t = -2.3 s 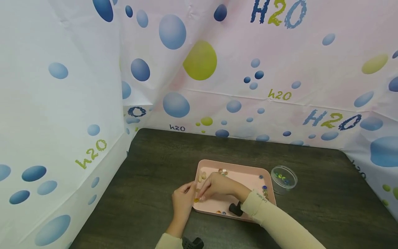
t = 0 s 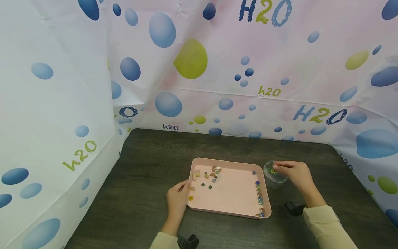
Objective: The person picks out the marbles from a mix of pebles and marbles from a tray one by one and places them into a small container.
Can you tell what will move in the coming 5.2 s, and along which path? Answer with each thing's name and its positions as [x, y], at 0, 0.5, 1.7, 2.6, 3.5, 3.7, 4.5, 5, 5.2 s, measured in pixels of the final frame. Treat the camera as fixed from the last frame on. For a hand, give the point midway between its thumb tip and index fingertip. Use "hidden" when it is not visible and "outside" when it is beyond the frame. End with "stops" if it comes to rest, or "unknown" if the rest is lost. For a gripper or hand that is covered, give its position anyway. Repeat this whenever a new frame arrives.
left hand: [189, 182] [189, 182] [189, 182] [189, 182] [189, 182] [190, 177] [230, 164] [245, 165] [250, 170]
right hand: [273, 165] [277, 165] [282, 168] [270, 186] [265, 195] stops

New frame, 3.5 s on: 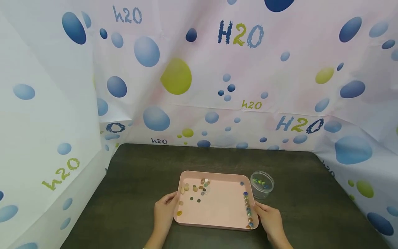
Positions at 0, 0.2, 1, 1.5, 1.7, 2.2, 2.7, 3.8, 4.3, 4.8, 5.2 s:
light blue marble: [242, 183] [242, 183] [242, 183] [242, 183] [242, 183] [242, 183] [244, 186] [248, 179] [257, 173] [264, 174] [265, 175]
left hand: [178, 194] [178, 189] [217, 174] [232, 175] [237, 179] [241, 184] [244, 186] [249, 179] [259, 172] [266, 174] [266, 174]

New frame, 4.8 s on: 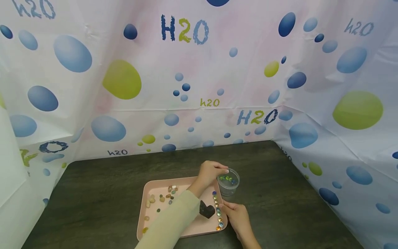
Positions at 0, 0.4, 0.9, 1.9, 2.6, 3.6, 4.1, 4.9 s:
dark blue marble: [214, 193] [214, 193] [214, 193] [214, 193] [214, 193] [214, 188] [214, 181] [216, 174]
left hand: [229, 170] [229, 171] [229, 172] [214, 177] [214, 190] [214, 188] [215, 181] [218, 173]

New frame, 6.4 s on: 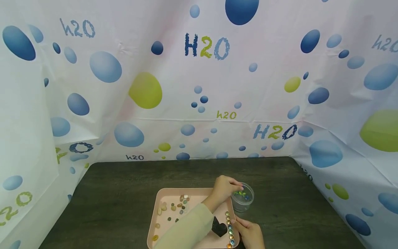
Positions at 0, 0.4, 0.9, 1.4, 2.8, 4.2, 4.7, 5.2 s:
dark blue marble: [242, 188] [242, 189] [244, 198] stops
yellowish glass marble: [228, 213] [228, 213] [228, 213] [228, 213] [225, 207] [225, 202] [229, 189] [239, 185]
left hand: [243, 188] [243, 189] [230, 189] [225, 198] [226, 205] [227, 202] [230, 189] [240, 185]

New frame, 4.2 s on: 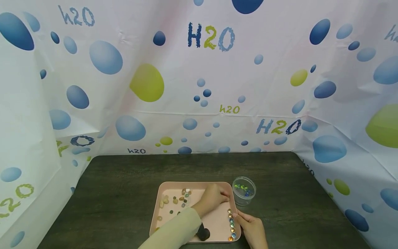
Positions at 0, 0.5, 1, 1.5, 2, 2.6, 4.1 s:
yellowish glass marble: [228, 199] [232, 186] [242, 182] [246, 185] [245, 185] hidden hidden
left hand: [230, 199] [233, 187] [244, 182] [248, 186] [247, 185] [238, 191] [231, 214]

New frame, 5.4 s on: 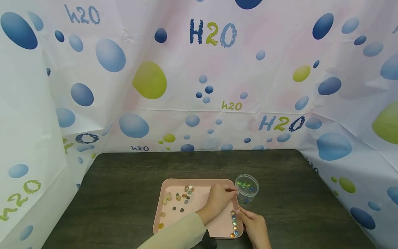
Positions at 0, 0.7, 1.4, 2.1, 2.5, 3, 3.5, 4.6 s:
amber glass marble: [237, 192] [248, 178] [252, 181] [253, 181] [253, 181] [253, 181] hidden hidden
left hand: [239, 192] [249, 178] [255, 181] [255, 182] [255, 182] [255, 181] [252, 176] [234, 191]

